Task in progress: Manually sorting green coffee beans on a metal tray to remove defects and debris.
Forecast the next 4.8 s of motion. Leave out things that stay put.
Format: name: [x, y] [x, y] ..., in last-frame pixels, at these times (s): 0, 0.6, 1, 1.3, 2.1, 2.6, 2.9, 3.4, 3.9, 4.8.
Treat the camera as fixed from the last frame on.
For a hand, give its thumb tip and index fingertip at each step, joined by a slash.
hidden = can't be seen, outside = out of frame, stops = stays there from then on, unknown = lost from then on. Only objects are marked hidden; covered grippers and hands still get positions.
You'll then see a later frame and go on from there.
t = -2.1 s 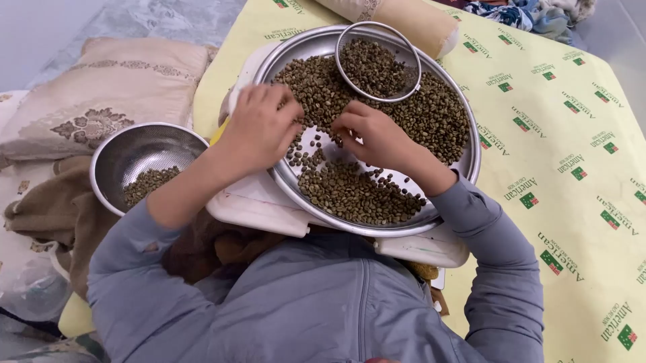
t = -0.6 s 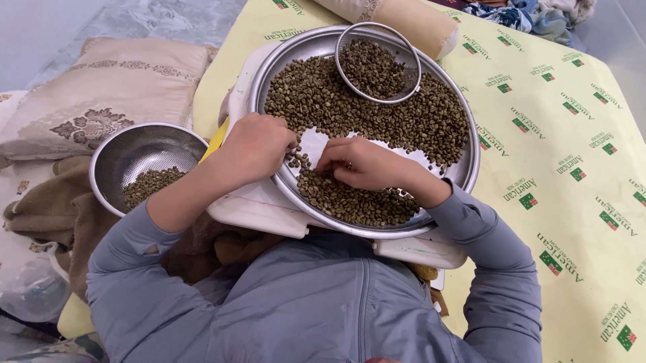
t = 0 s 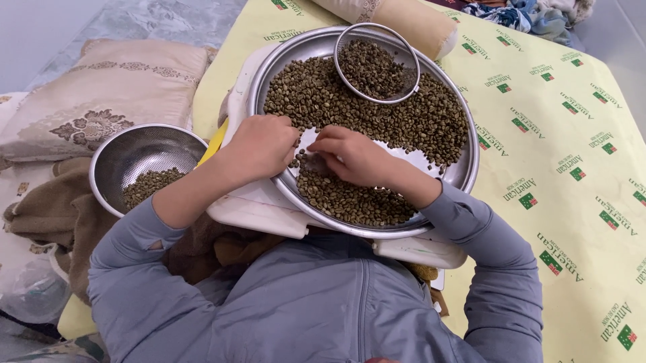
left hand: [288, 144]/[285, 145] [289, 152]/[288, 153] [293, 155]/[299, 150] [298, 165]/[291, 162] [307, 138]/[306, 134] [299, 139]/[299, 138] [299, 150]/[300, 149] [296, 157]/[298, 155] [315, 158]/[318, 155] [365, 158]/[363, 159]
right hand: [328, 155]/[315, 153] [318, 160]/[318, 158] [324, 160]/[320, 155] [316, 159]/[314, 156] [322, 141]/[318, 143] [327, 159]/[324, 157] [319, 155]/[318, 152] [319, 159]/[321, 155] [370, 102]/[367, 107] [394, 92]/[391, 93]

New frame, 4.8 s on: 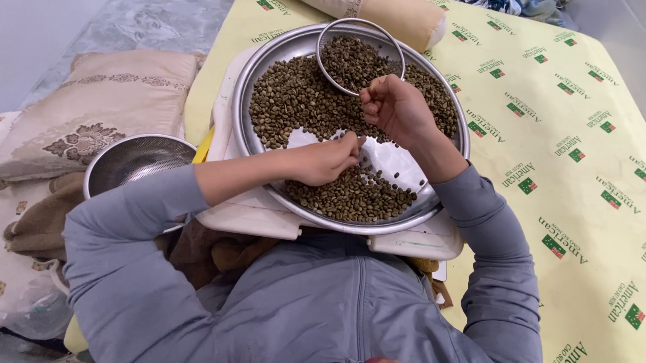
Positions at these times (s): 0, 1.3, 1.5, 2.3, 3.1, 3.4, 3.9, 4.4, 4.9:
left hand: [354, 156]/[352, 157] [345, 65]/[354, 51] [310, 71]/[310, 63] [283, 139]/[278, 138] [273, 119]/[280, 118] [269, 119]/[282, 134] [273, 121]/[291, 125] [281, 149]/[279, 148] [278, 143]/[277, 140]
right hand: [379, 88]/[376, 89] [372, 60]/[368, 49] [357, 69]/[352, 57] [310, 128]/[298, 131] [306, 136]/[293, 138] [308, 137]/[296, 144] [304, 138]/[302, 140] [297, 140]/[306, 140] [312, 122]/[311, 122]

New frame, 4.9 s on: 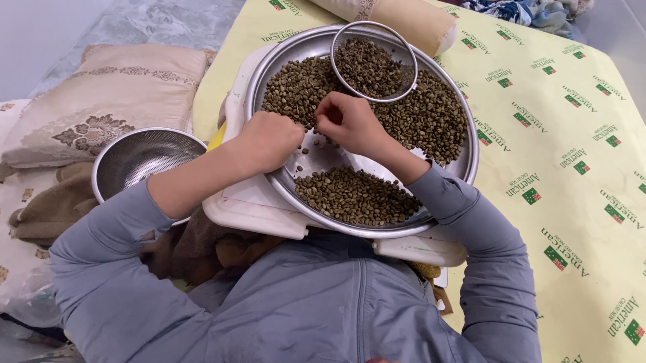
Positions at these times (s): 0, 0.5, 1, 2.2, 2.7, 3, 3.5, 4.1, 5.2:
left hand: [287, 141]/[286, 139] [275, 141]/[275, 145] [269, 147]/[275, 147] [272, 155]/[264, 153] [279, 163]/[276, 167] [291, 161]/[286, 160] [275, 146]/[272, 147] [278, 153]/[274, 152] [263, 151]/[262, 151]
right hand: [322, 122]/[321, 121] [321, 125]/[304, 126] [306, 142]/[295, 137] [290, 165]/[282, 158] [314, 150]/[310, 148] [312, 151]/[307, 147] [322, 149]/[322, 147] [310, 156]/[304, 156] [307, 145]/[291, 138]

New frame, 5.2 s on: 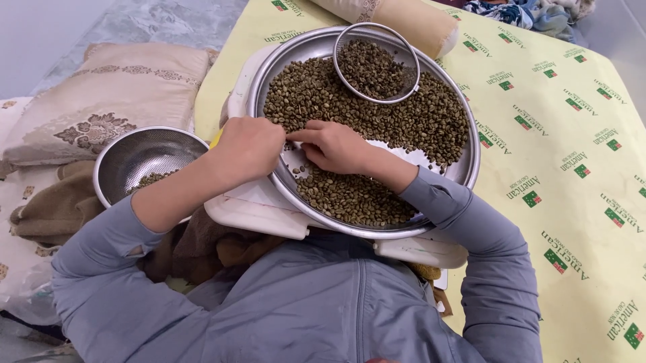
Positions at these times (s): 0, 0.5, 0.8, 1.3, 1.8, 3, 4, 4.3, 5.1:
left hand: [264, 150]/[263, 150] [265, 144]/[261, 144] [266, 142]/[262, 143] [267, 135]/[262, 134] [268, 150]/[265, 156] [273, 142]/[272, 132] [277, 151]/[273, 152] [278, 150]/[272, 152] [275, 149]/[268, 149]
right hand: [307, 145]/[292, 137] [303, 146]/[288, 139] [306, 148]/[290, 145] [300, 150]/[283, 145] [308, 161]/[296, 156] [291, 162]/[288, 157] [348, 117]/[339, 111] [303, 156]/[293, 148] [296, 155]/[292, 155]

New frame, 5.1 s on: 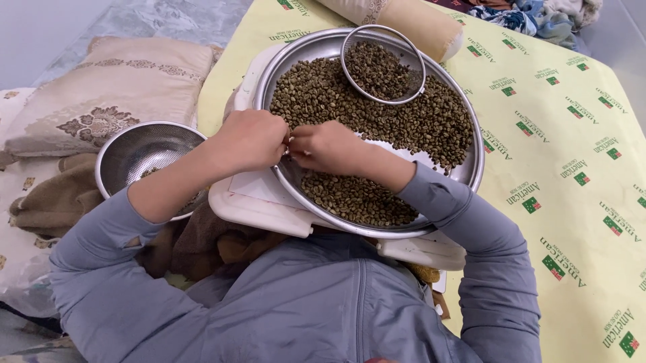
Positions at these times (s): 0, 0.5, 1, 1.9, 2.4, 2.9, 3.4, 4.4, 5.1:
left hand: [276, 145]/[270, 146] [288, 156]/[283, 156] [275, 144]/[267, 139] [269, 145]/[261, 142] [304, 109]/[295, 116] [380, 51]/[375, 51] [371, 58]/[384, 55] [348, 56]/[364, 49] [296, 113]/[299, 114]
right hand: [298, 152]/[293, 153] [389, 74]/[388, 79] [305, 152]/[298, 150] [350, 91]/[353, 98] [394, 62]/[389, 57] [363, 102]/[356, 103] [304, 154]/[301, 146] [289, 148]/[290, 140] [415, 78]/[415, 73]

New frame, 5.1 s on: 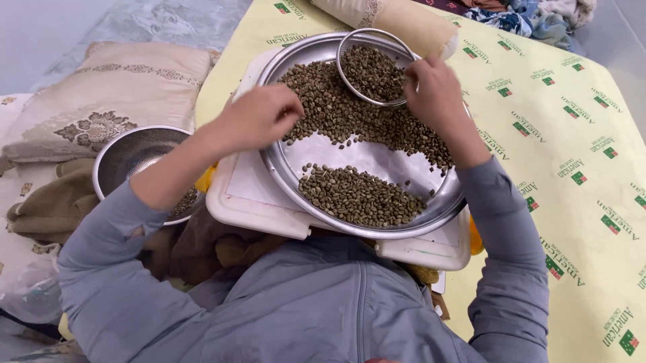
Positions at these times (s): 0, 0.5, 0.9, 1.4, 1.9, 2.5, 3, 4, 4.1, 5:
small pile of green coffee beans: [359, 197] [359, 197] [359, 197] [374, 205] [372, 208] [363, 204] stops
left hand: [292, 116]/[295, 118] [329, 175]/[327, 168] [363, 199]/[370, 199] [368, 211]/[358, 181] [394, 214]/[382, 182] [357, 123]/[359, 125] [346, 119]/[344, 118] [341, 125]/[338, 125] [341, 124]/[339, 125] [345, 131]/[344, 129]
right hand: [410, 80]/[410, 76] [341, 173]/[341, 163] [387, 195]/[377, 192] [407, 200]/[398, 170] [409, 211]/[389, 183] [393, 131]/[384, 123] [359, 133]/[358, 129] [356, 135]/[351, 128] [355, 136]/[352, 128] [370, 116]/[359, 118]

